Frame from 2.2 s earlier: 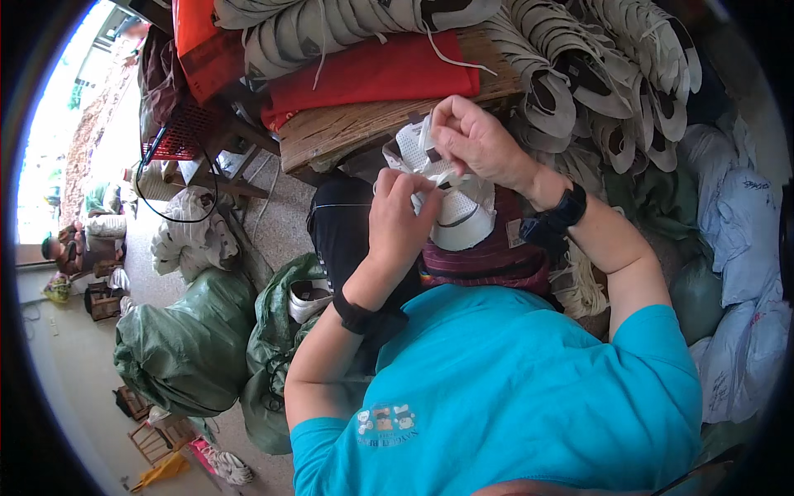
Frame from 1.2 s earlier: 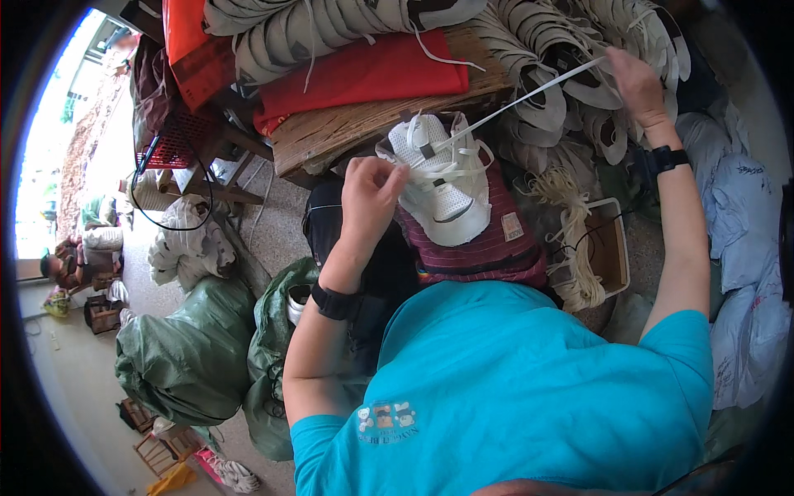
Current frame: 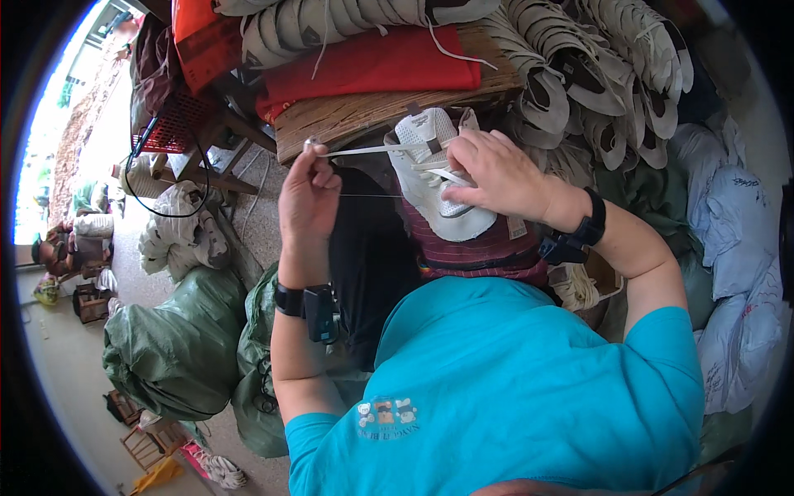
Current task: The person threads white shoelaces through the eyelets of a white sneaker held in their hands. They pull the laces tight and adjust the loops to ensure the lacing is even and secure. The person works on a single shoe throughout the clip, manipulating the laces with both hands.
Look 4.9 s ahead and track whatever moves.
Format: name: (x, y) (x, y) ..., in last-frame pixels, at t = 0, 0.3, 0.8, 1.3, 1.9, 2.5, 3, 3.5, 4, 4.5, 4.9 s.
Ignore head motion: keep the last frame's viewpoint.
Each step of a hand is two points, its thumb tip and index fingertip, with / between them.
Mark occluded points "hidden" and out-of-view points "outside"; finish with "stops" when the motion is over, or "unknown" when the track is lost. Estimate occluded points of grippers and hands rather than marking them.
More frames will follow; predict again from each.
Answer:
white shoelace: (416, 150) (415, 156) (417, 156) (415, 156) (420, 156) (421, 158) (430, 160) stops
left hand: (308, 149)/(318, 149) (300, 169)/(310, 170) (222, 203)/(229, 202) (208, 192)/(213, 185) (255, 177)/(262, 175) (199, 217)/(205, 215) (282, 181)/(289, 177) (404, 160)/(394, 151) (404, 158)/(398, 154) (397, 169)/(395, 159) (379, 192)/(382, 183)
right hand: (455, 175)/(462, 158) (456, 160)/(457, 146) (462, 145)/(465, 146) (451, 140)/(453, 130) (456, 175)/(460, 173) (463, 129)/(469, 136) (472, 144)/(467, 135) (460, 100)/(454, 107) (454, 147)/(457, 136) (455, 133)/(455, 122) (450, 146)/(449, 127)

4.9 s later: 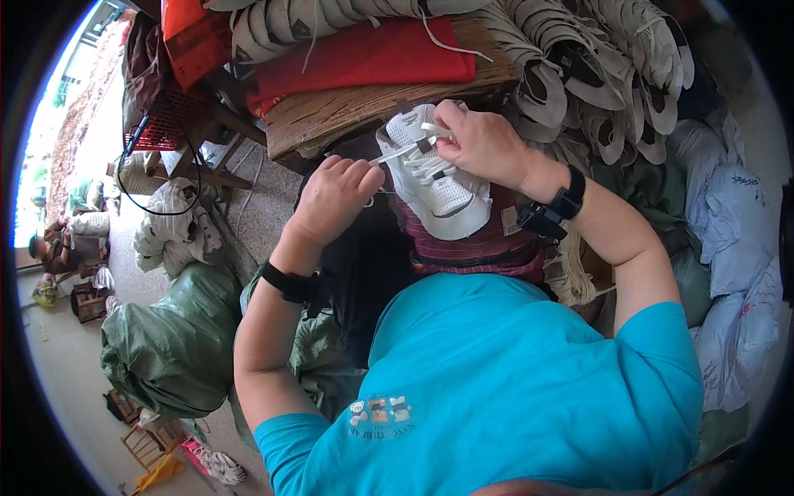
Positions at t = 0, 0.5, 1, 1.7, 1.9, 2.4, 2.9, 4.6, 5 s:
left hand: (369, 189)/(372, 179) (304, 167)/(307, 153) (241, 196)/(246, 181) (320, 164)/(318, 147) (382, 159)/(374, 156) (350, 165)/(357, 144) (359, 155)/(361, 142) (391, 165)/(391, 144) (408, 146)/(403, 148)
right hand: (441, 141)/(440, 121) (512, 120)/(509, 121) (564, 96)/(556, 89) (473, 127)/(469, 128) (470, 130)/(470, 126) (458, 133)/(448, 121) (461, 131)/(465, 125) (456, 128)/(455, 127) (457, 127)/(457, 128)

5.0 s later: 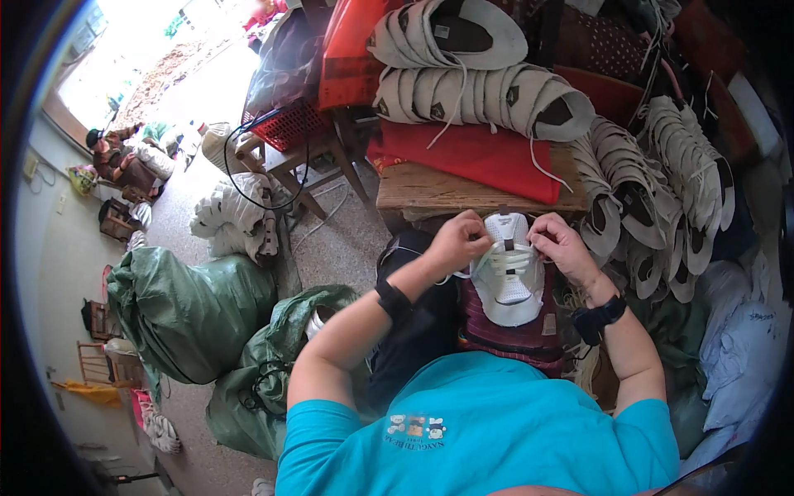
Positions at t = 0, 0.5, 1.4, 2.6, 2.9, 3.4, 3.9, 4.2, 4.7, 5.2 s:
white shoelace: (506, 258) (505, 260) (524, 253) (509, 252) (509, 251) (512, 253) (511, 251) (509, 250) (508, 249) (500, 250)
left hand: (491, 240)/(486, 241) (515, 183)/(511, 192) (445, 187)/(456, 206) (459, 237)/(458, 238) (466, 233)/(465, 235) (480, 233)/(483, 222) (473, 227)/(477, 223) (468, 238)/(480, 228) (479, 234)/(473, 233) (397, 201)/(401, 203)
right hand: (533, 239)/(532, 239) (516, 235)/(514, 233) (563, 182)/(554, 171) (542, 238)/(538, 231) (537, 232)/(536, 224) (531, 237)/(527, 231) (537, 241)/(533, 236) (533, 234)/(535, 238) (525, 233)/(534, 235) (531, 206)/(528, 205)

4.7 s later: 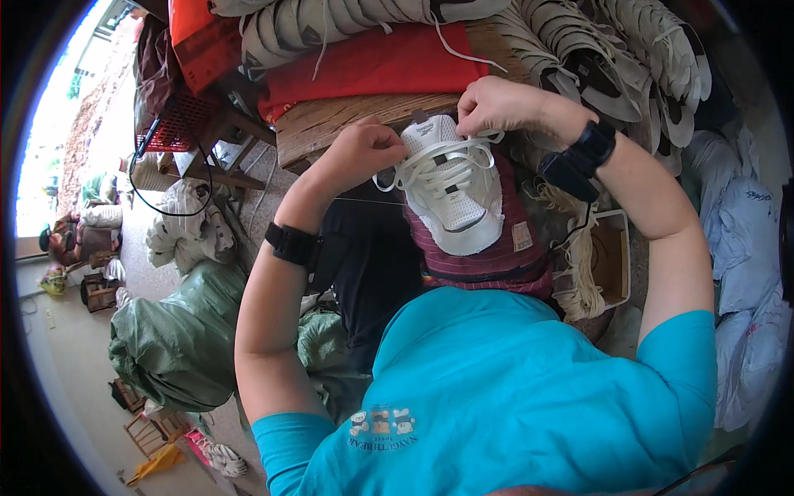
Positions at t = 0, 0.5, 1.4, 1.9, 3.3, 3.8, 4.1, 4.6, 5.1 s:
white shoelace: (442, 162) (424, 170) (424, 170) (424, 170) hidden hidden hidden hidden hidden
white sneaker upper: hidden hidden (300, 297) (218, 252) (457, 188) (452, 184) (450, 178) (467, 178) (465, 185)
white shoelace: hidden hidden hidden hidden hidden hidden hidden (563, 235) (582, 170)
left hand: (403, 154)/(398, 155) (298, 153)/(305, 152) (345, 230)/(341, 218) (236, 243)/(225, 239) (424, 153)/(398, 108) (419, 146)/(390, 117) (437, 173)/(371, 121) (467, 216)/(383, 134) (463, 317)/(448, 206)
right hand: (460, 135)/(473, 134) (453, 103)/(451, 102) (507, 165)/(508, 167) (382, 203)/(360, 138) (515, 119)/(510, 110) (454, 120)/(452, 98) (544, 161)/(536, 161) (571, 224)/(571, 232) (584, 174)/(572, 175)

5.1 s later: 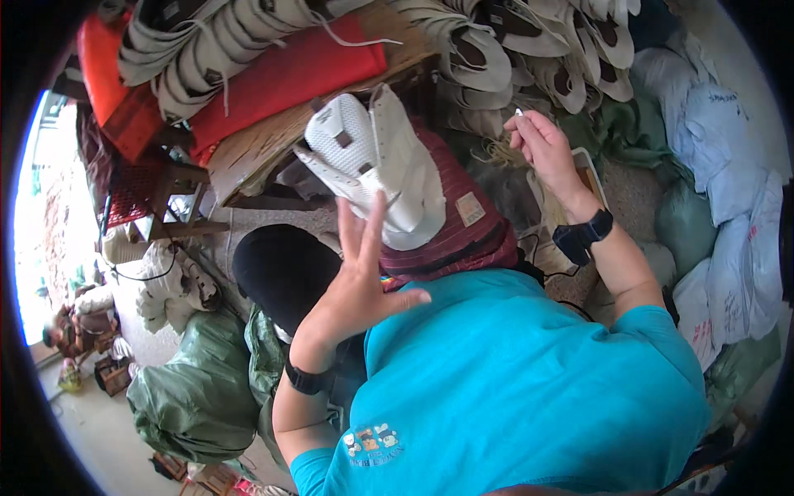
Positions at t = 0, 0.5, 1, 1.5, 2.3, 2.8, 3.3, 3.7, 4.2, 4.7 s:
white sneaker upper: (378, 169) (355, 171) (355, 171) (355, 171) (361, 173) (362, 173) stops
white shoelace: (517, 117) (409, 215) (450, 217) (439, 182) (400, 210) (397, 211) (398, 208) (399, 206) (409, 201) (415, 196)
left hand: (426, 301)/(374, 194) (348, 194)/(404, 179) (439, 272)/(458, 263) (404, 246)/(422, 232) (374, 184)/(365, 170) (374, 184)/(362, 173) (375, 183)/(363, 174) (336, 187)/(330, 183) (258, 234)/(257, 226) (334, 190)/(332, 181)
right hand: (520, 120)/(508, 124) (423, 273)/(403, 261) (439, 126)/(412, 145) (426, 83)/(413, 91) (385, 157)/(385, 150) (380, 168)/(382, 161) (378, 167)/(379, 160) (379, 170)/(372, 161) (379, 139)/(373, 144) (405, 131)/(395, 135)

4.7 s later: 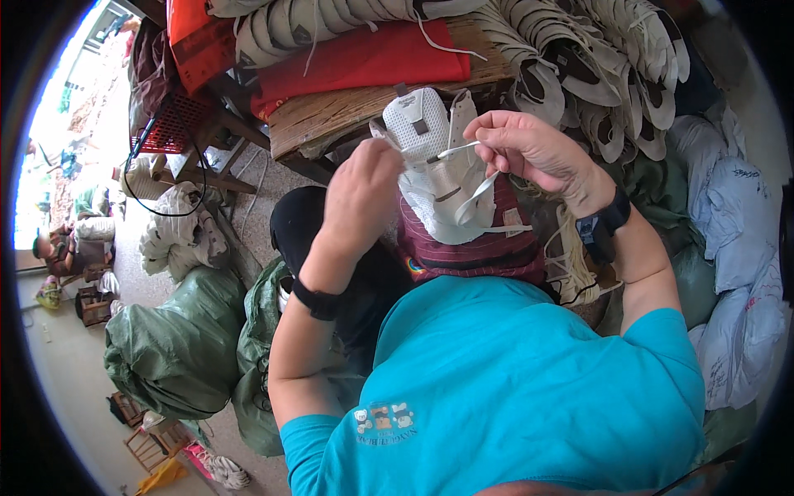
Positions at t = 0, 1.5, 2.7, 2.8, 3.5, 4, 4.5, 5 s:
white shoelace: (474, 196) (436, 161) (444, 164) (445, 164) (442, 161) stops
left hand: (398, 173)/(399, 163) (219, 270)/(217, 263) (414, 172)/(416, 186) (414, 171)/(416, 185) (401, 178)/(406, 157) (406, 173)/(399, 166) (414, 150)/(408, 152) (401, 113)/(414, 126)
right hand: (482, 135)/(470, 137) (633, 149)/(628, 146) (472, 139)/(466, 148) (471, 139)/(464, 148) (468, 128)/(456, 140) (459, 139)/(455, 154) (456, 151)/(466, 170) (449, 150)/(454, 132)

